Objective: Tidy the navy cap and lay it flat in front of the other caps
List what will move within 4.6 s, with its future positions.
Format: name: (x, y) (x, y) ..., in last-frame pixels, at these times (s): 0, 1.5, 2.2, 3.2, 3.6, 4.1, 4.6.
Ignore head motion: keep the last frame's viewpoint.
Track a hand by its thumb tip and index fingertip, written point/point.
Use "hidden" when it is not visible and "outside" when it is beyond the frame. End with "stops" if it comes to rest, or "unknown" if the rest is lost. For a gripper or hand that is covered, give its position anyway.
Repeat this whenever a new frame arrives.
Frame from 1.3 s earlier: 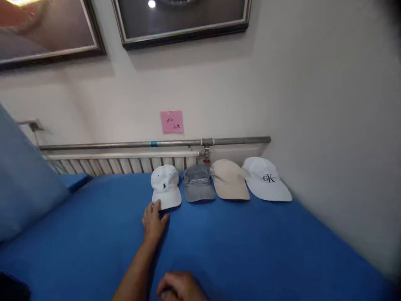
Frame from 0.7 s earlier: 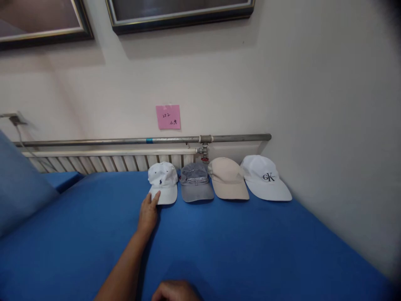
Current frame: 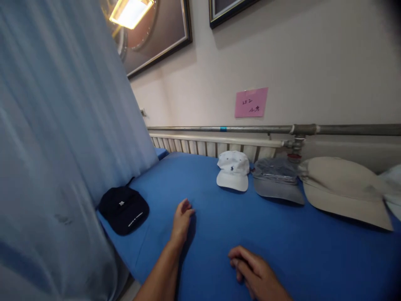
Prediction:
navy baseball cap: (123, 209) (272, 255) (260, 242) (252, 248) (255, 250) (256, 269) outside
left hand: (190, 208)/(187, 200) (225, 205)/(226, 197) (230, 217)/(239, 214) (220, 218)/(232, 216) (210, 235)/(225, 226) (219, 277)/(223, 281) outside
right hand: (231, 257)/(227, 261) (313, 257)/(297, 235) (303, 242)/(302, 222) (305, 284)/(277, 265) (296, 281)/(289, 291) outside outside

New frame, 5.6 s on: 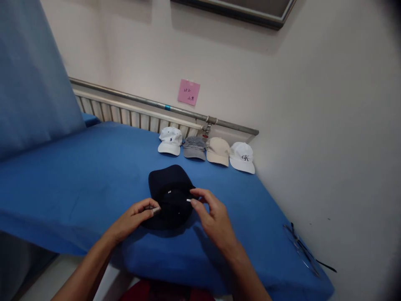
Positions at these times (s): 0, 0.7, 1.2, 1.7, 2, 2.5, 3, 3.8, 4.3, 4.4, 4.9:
left hand: (155, 212)/(159, 212) (153, 214)/(155, 215) (155, 215)/(156, 216) (154, 217)/(157, 218) (156, 215)/(156, 216) (153, 213)/(155, 213) (151, 211)/(152, 211) (151, 212)/(152, 215) stops
right hand: (193, 199)/(188, 192) (174, 209)/(163, 199) (174, 215)/(171, 214) (170, 218)/(165, 214) (168, 218)/(163, 222) (163, 211)/(158, 209) (164, 211)/(162, 216) (162, 217)/(157, 223) stops

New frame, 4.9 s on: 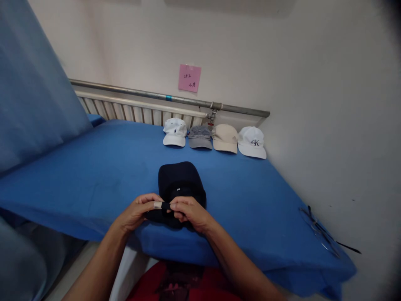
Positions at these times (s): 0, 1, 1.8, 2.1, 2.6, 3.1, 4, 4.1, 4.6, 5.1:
right hand: (172, 207)/(169, 212) (173, 207)/(169, 212) (174, 207)/(170, 211) (172, 207)/(169, 212) (169, 208)/(167, 212) (168, 210)/(168, 205) (175, 210)/(166, 204) (173, 209)/(164, 205) (173, 207)/(164, 204) (167, 207)/(161, 203)

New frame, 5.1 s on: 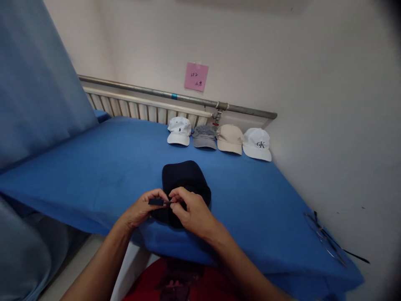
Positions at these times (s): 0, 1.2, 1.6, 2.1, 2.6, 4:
navy baseball cap: (185, 185) (185, 189) (185, 190) (185, 189) (184, 189) (187, 236)
left hand: (166, 205)/(165, 201) (164, 209)/(160, 209) (163, 215)/(160, 213) (165, 213)/(166, 207) (167, 217)/(170, 212) (139, 184)/(143, 201)
right hand: (172, 205)/(166, 201) (167, 210)/(172, 217) (167, 213)/(174, 217) (173, 211)/(174, 214) (189, 214)/(187, 210) (243, 231)/(220, 204)

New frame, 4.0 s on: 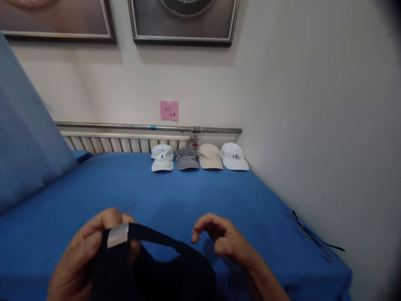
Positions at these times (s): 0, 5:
navy baseball cap: (157, 272) (166, 247)
right hand: (213, 252)/(195, 229) (193, 235)/(189, 230)

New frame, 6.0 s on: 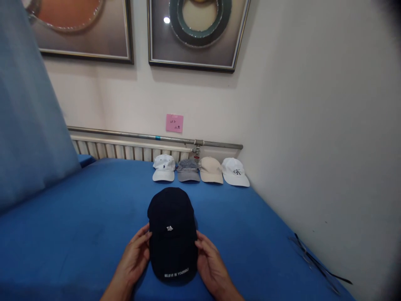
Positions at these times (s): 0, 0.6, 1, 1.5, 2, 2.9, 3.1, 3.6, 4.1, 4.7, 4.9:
navy baseball cap: (172, 234) (176, 200) stops
left hand: (153, 233)/(152, 222) (164, 200)/(162, 194) (166, 207)/(163, 199) (166, 223)/(162, 209) (166, 225)/(164, 213) (165, 224)/(164, 214) (165, 224)/(164, 214) (165, 224)/(165, 214) (167, 228)/(173, 218) stops
right hand: (195, 241)/(196, 231) (190, 208)/(191, 201) (190, 214)/(190, 207) (189, 229)/(188, 221) (188, 231)/(185, 222) (190, 232)/(184, 219) stops

